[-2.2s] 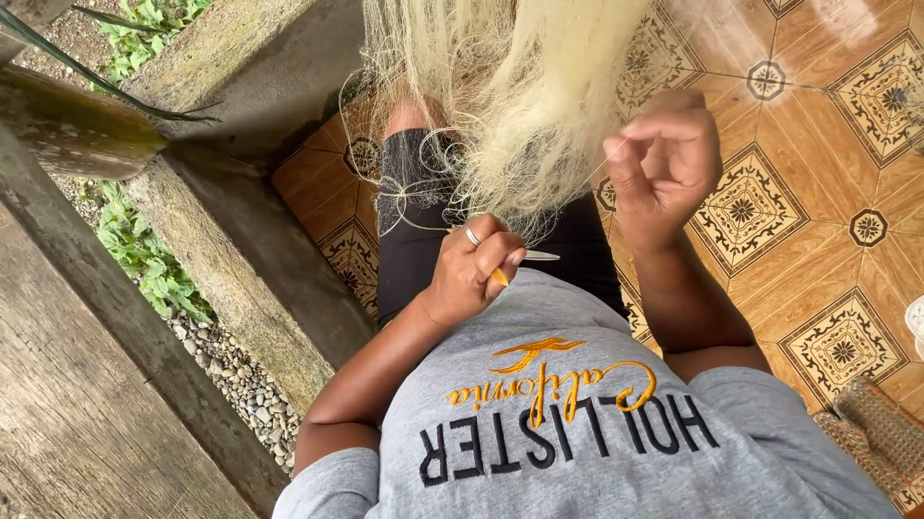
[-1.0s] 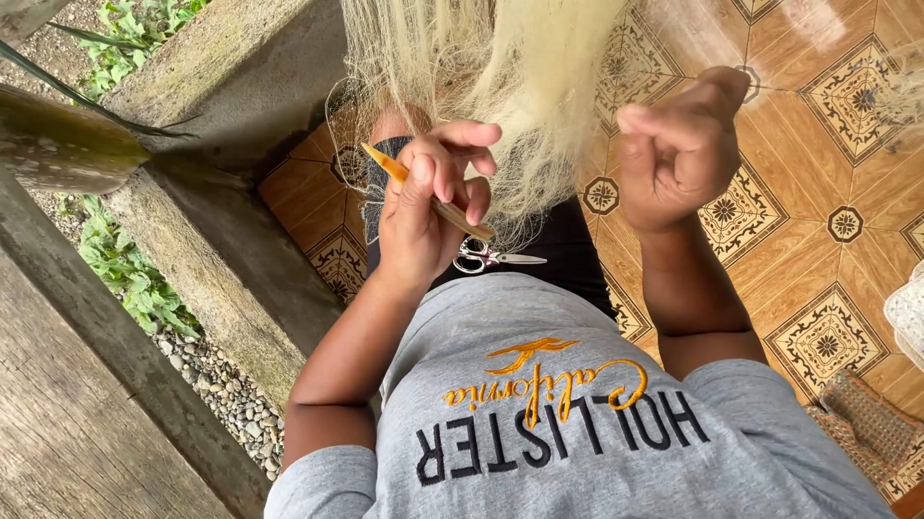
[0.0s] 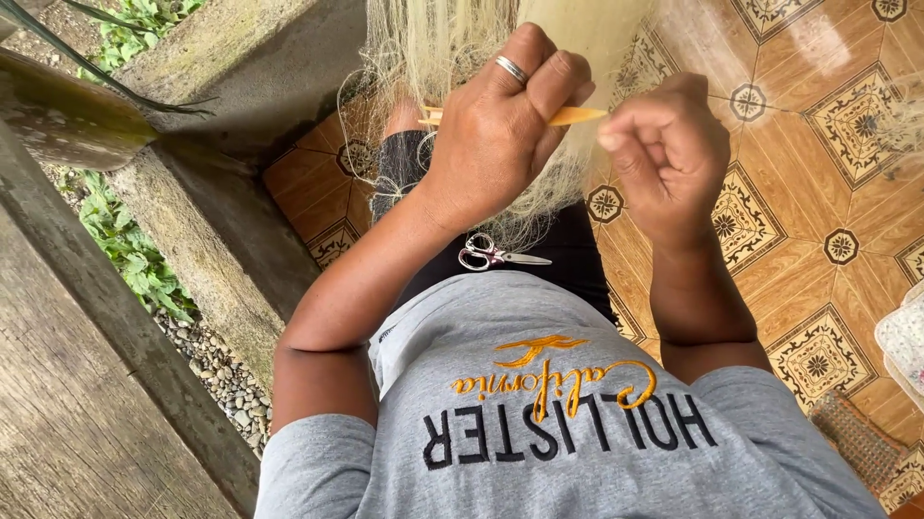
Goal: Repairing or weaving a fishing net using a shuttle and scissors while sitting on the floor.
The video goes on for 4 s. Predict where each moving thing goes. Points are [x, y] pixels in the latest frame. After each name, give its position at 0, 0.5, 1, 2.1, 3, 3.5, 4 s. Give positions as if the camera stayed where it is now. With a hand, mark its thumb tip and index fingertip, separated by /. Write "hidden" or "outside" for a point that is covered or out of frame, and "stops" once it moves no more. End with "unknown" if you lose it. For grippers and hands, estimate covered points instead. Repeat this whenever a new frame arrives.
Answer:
yellow netting shuttle: [513, 117] [495, 131] [480, 124] [443, 200] [462, 177] [525, 226] [545, 231]
left hand: [577, 89]/[580, 77] [560, 105]/[551, 96] [543, 107]/[537, 89] [503, 165]/[500, 155] [527, 161]/[525, 152] [576, 208]/[603, 188] [591, 212]/[637, 184]
right hand: [604, 127]/[608, 130] [585, 134]/[575, 147] [604, 124]/[589, 126] [589, 163]/[572, 152] [580, 160]/[565, 140] [643, 140]/[637, 140] [710, 129]/[713, 126]

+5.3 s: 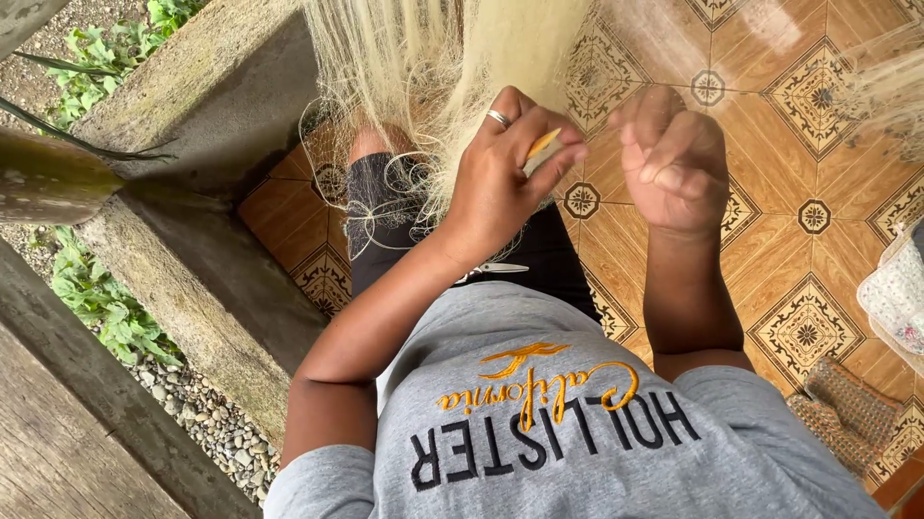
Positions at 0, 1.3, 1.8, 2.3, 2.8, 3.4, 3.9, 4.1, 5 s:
yellow netting shuttle: [528, 153] [504, 174] [515, 179] [517, 177] [520, 175] [516, 186] [488, 191] [497, 204] [515, 251]
pale fishing net: [476, 79] [469, 36] [476, 43] [476, 46] [478, 46] [477, 53] [481, 59] [484, 65] [471, 107]
left hand: [585, 153]/[571, 143] [558, 158]/[588, 122] [566, 156]/[599, 141] [574, 148]/[605, 139] [564, 143]/[594, 134] [574, 157]/[605, 156] [590, 188]/[594, 199] [573, 227]/[630, 202] [560, 253]/[520, 168]
right hand: [659, 170]/[664, 168] [666, 187]/[660, 184] [660, 194]/[650, 188] [655, 194]/[643, 188] [656, 196]/[645, 190] [659, 192]/[647, 185] [624, 170]/[618, 170] [588, 170]/[592, 166] [624, 156]/[626, 148]

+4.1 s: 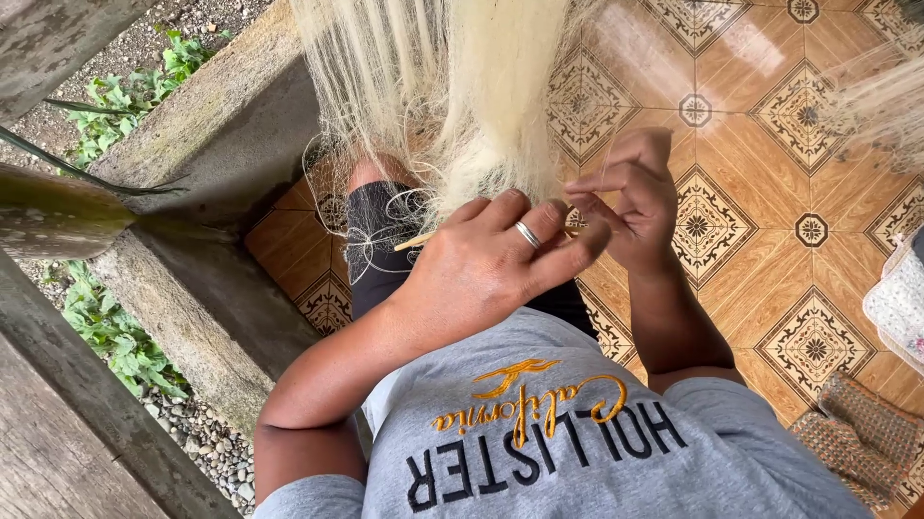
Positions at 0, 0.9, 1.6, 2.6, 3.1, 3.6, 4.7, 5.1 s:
yellow netting shuttle: [479, 228] [502, 272] [418, 254] [490, 197] [364, 211] [376, 224] [354, 244] [360, 226]
pale fishing net: [465, 101] [456, 137] [443, 144] [450, 131] [453, 148] stops
left hand: [552, 247]/[602, 223] [545, 273]/[504, 193] [451, 244]/[447, 257] [536, 200]/[528, 190] [397, 198]/[397, 201] [409, 214]/[406, 219] [375, 214]/[372, 216] [394, 211]/[391, 213]
right hand: [568, 193]/[572, 190] [602, 180]/[603, 172] [488, 122]/[474, 78] [613, 220]/[603, 222] [653, 170]/[653, 163] [634, 159]/[588, 154] [674, 142]/[665, 151] [657, 180]/[664, 172]

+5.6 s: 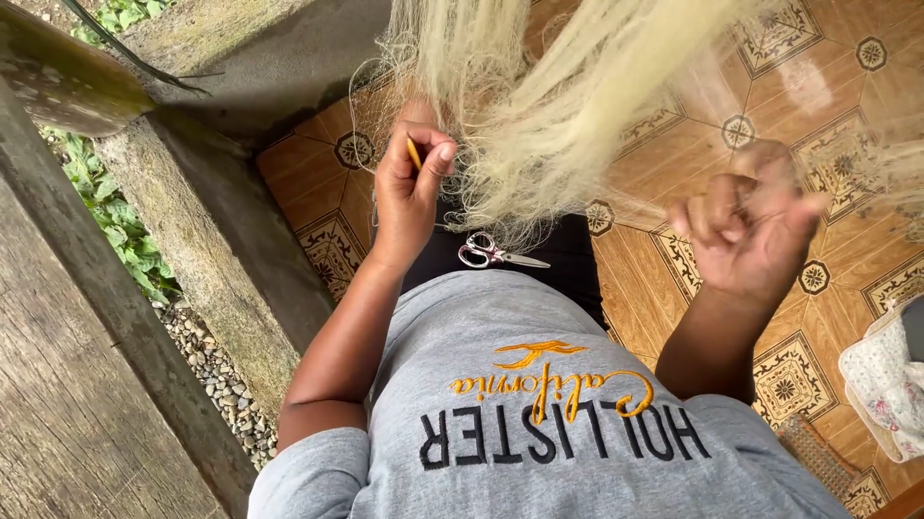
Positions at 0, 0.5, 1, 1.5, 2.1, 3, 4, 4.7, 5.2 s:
yellow netting shuttle: [416, 156] [444, 157] [458, 157] [455, 157] [447, 153] [511, 205] [468, 267] [492, 192] [459, 167]
pale fishing net: [556, 94] [561, 97] [558, 97] [566, 92] [567, 100] [566, 99] [571, 107] [567, 91] [559, 108]
left hand: [452, 148]/[448, 149] [485, 146]/[476, 152] [498, 148]/[489, 153] [491, 146]/[487, 153] [486, 145]/[479, 147] [547, 203]/[538, 203] [521, 257]/[524, 262] [552, 189]/[545, 178] [510, 151]/[499, 164]
right hand: [820, 200]/[743, 165] [807, 165]/[807, 170] [789, 126]/[775, 128] [703, 148]/[693, 135] [690, 147]/[797, 104] [559, 115]/[648, 81] [533, 167]/[624, 109] [504, 194]/[582, 146] [590, 185]/[614, 163]

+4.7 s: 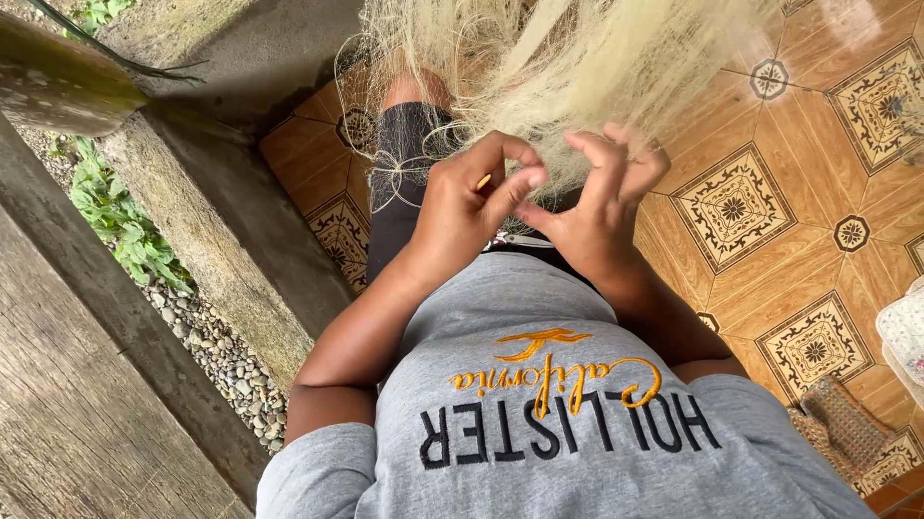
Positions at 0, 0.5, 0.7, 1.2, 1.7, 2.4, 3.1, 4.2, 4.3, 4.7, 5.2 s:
yellow netting shuttle: [481, 183] [444, 160] [449, 145] [470, 132] [466, 137] [519, 214] [464, 212] [457, 196] stops
pale fishing net: [556, 72] [547, 91] [556, 92] [555, 90] [552, 85] [547, 85] [537, 77] stops
left hand: [544, 177]/[536, 166] [497, 140]/[487, 154] [505, 127]/[490, 146] [527, 114]/[511, 145] [535, 121]/[508, 80] [584, 186]/[628, 146] [539, 199]/[554, 146] [529, 180]/[518, 175] [526, 177]/[522, 166] [526, 183]/[521, 157] [531, 189]/[516, 167]
right hand: [497, 184]/[575, 129] [584, 171]/[609, 147] [613, 168]/[619, 148] [572, 116]/[612, 124] [522, 125]/[606, 106] [565, 167]/[597, 136] [515, 157]/[516, 134] [497, 159]/[531, 132] [496, 158]/[547, 128] [480, 159]/[576, 87] [482, 158]/[564, 93]

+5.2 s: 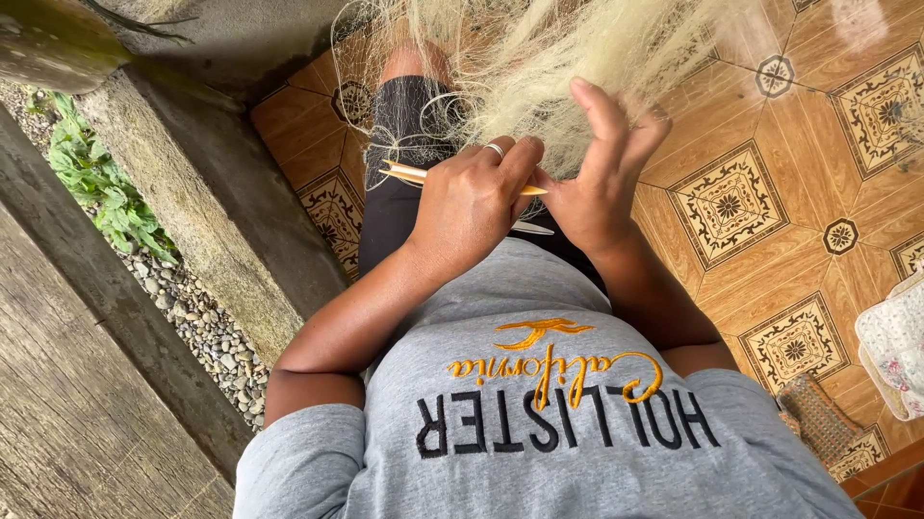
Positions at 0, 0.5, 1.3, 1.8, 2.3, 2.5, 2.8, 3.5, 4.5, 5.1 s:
yellow netting shuttle: [463, 179] [468, 177] [467, 130] [452, 106] [457, 101] [454, 135] [439, 204] [460, 217] [449, 161] [524, 189]
pale fishing net: [556, 69] [561, 69] [564, 66] [560, 71] [563, 71] [561, 70] [558, 68] [537, 73] [535, 83] [536, 75]
left hand: [540, 180]/[527, 156] [540, 173]/[528, 151] [525, 107]/[519, 108] [489, 81]/[492, 84] [504, 80]/[504, 76] [494, 126]/[495, 64] [524, 211]/[517, 141] [508, 226]/[512, 226] [466, 149]/[492, 148] [492, 191]/[481, 163]
right hand: [490, 144]/[584, 81] [503, 156]/[561, 107] [499, 159]/[591, 109] [500, 166]/[611, 104] [497, 163]/[596, 116] [510, 145]/[615, 97] [525, 127]/[625, 76] [611, 127]/[633, 108] [678, 104]/[679, 95] [673, 100]/[688, 77]

